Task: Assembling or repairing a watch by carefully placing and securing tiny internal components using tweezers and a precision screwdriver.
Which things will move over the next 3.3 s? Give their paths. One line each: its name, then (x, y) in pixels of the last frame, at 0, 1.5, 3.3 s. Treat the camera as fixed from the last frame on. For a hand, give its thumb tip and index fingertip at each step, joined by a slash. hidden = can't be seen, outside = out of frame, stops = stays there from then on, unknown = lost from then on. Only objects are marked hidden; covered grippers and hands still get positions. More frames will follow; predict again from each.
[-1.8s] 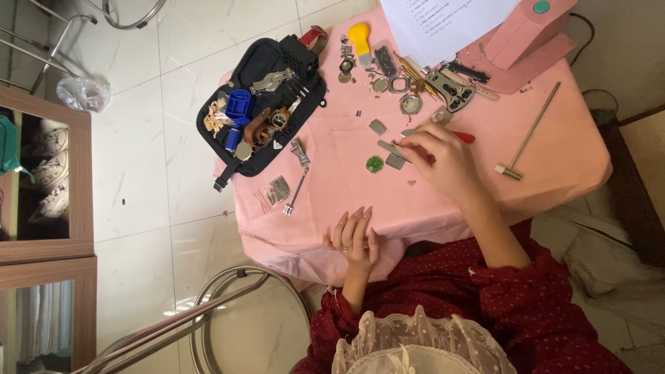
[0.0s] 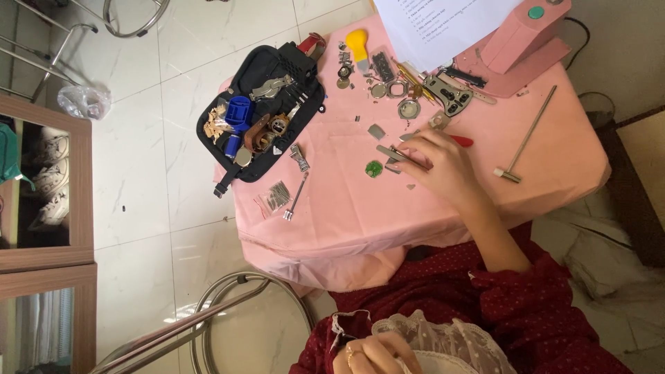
metal tweezers: (400, 157) (396, 141) (399, 140)
right hand: (396, 162)/(400, 149) (404, 148)/(405, 146) (415, 149)/(403, 149)

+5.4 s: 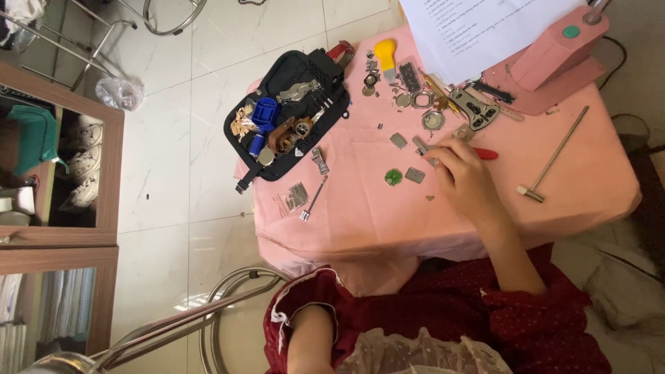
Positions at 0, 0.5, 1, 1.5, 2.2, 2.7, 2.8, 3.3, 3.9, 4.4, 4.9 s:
metal tweezers: (425, 150) (426, 157) (446, 159) (456, 165) (456, 166) (453, 164) (453, 164) (446, 163) (442, 162) stops
right hand: (440, 163)/(428, 159) (422, 165)/(418, 156) (441, 156)/(434, 145) (439, 160)/(442, 162) (428, 173)/(444, 174) (426, 166)/(442, 174) (423, 166)/(441, 174) (422, 167)/(436, 171) (421, 169)/(432, 169) stops

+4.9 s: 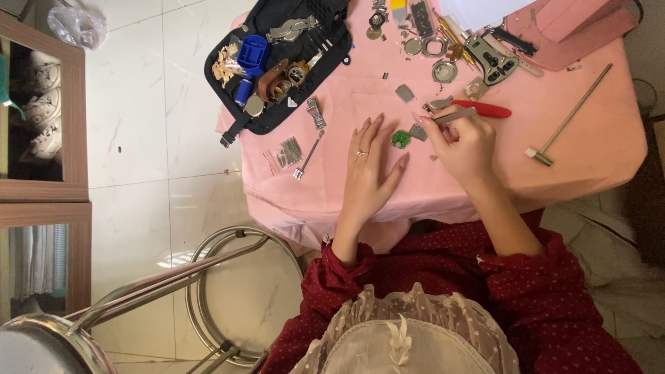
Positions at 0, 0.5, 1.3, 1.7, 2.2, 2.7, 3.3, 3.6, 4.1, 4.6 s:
left hand: (409, 158)/(396, 124) (410, 159)/(404, 125) (409, 162)/(407, 130) (407, 161)/(408, 132) (405, 161)/(408, 133) (405, 161)/(408, 133) (406, 159)/(402, 128) (409, 152)/(399, 123) (406, 137)/(397, 135) (405, 135)/(398, 133)
right hand: (425, 121)/(436, 123) (423, 122)/(434, 126) (412, 123)/(426, 130) (412, 123)/(426, 130) (411, 123)/(425, 129) (412, 124)/(425, 130) (413, 124)/(421, 128) (414, 125)/(421, 127) (420, 119)/(426, 120) (418, 120)/(424, 121)

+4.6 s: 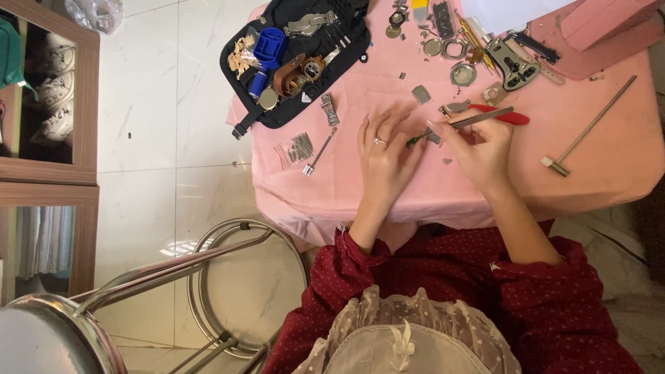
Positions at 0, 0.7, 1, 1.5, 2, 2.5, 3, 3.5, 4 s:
round green watch circuit board: (412, 142) (411, 142) (410, 141) (410, 142) (413, 144) (394, 137) (406, 144) stops
left hand: (422, 137)/(415, 135) (422, 137)/(417, 134) (416, 145)/(417, 119) (417, 152)/(396, 129) (420, 155)/(406, 137) (405, 147)/(393, 125) (417, 151)/(405, 133) (411, 145)/(391, 121) (405, 145)/(394, 135)

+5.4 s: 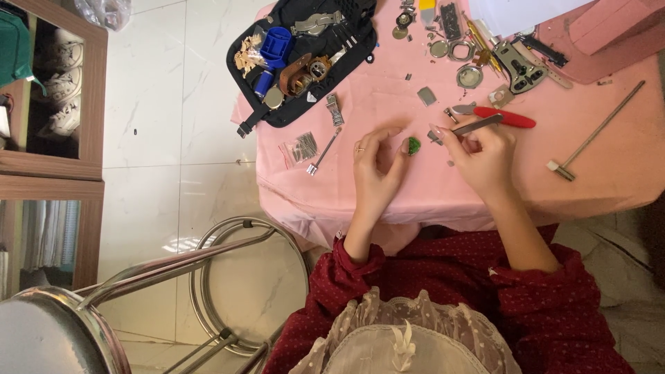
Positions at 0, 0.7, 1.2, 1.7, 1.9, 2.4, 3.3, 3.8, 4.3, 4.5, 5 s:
left hand: (407, 145)/(398, 131) (413, 155)/(423, 141) (416, 156)/(426, 142) (407, 150)/(407, 130) (410, 150)/(405, 129) (410, 151)/(409, 132) (409, 155)/(422, 143) (410, 156)/(423, 142) (411, 153)/(421, 137) stops
right hand: (440, 129)/(452, 135) (437, 130)/(448, 136) (437, 130)/(446, 137) (430, 131)/(439, 139) (429, 132)/(436, 137) (428, 134)/(434, 138) (427, 134)/(435, 139) (433, 132)/(440, 138) (434, 132)/(444, 141) (434, 132)/(441, 139) (431, 135)/(438, 140)

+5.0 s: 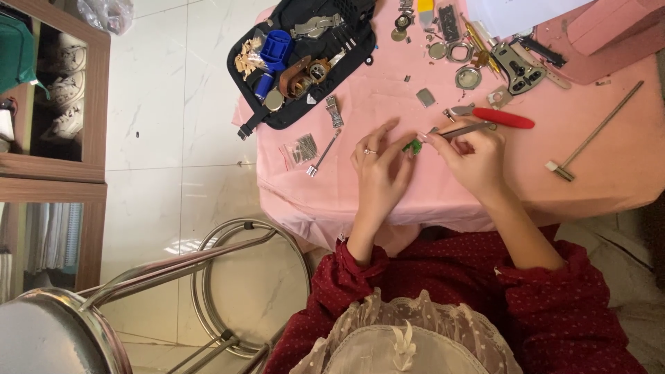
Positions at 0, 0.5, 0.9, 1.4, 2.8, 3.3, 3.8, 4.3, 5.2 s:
metal tweezers: (457, 132) (457, 132) (457, 132) (457, 132) (538, 132) (501, 136) (498, 137) (507, 151) hidden
left hand: (412, 154)/(415, 137) (412, 154)/(414, 137) (412, 155)/(415, 138) (412, 154)/(415, 138) (411, 152)/(415, 133) (366, 243)/(326, 224) (190, 356)/(105, 362) (287, 338)/(232, 337) (418, 165)/(414, 125)
right hand: (430, 136)/(437, 140) (429, 134)/(436, 140) (428, 134)/(436, 139) (430, 134)/(437, 138) (526, 120)/(506, 120) (485, 140)/(493, 131) (486, 144)/(496, 132) (493, 144)/(496, 132) (465, 144)/(468, 131)

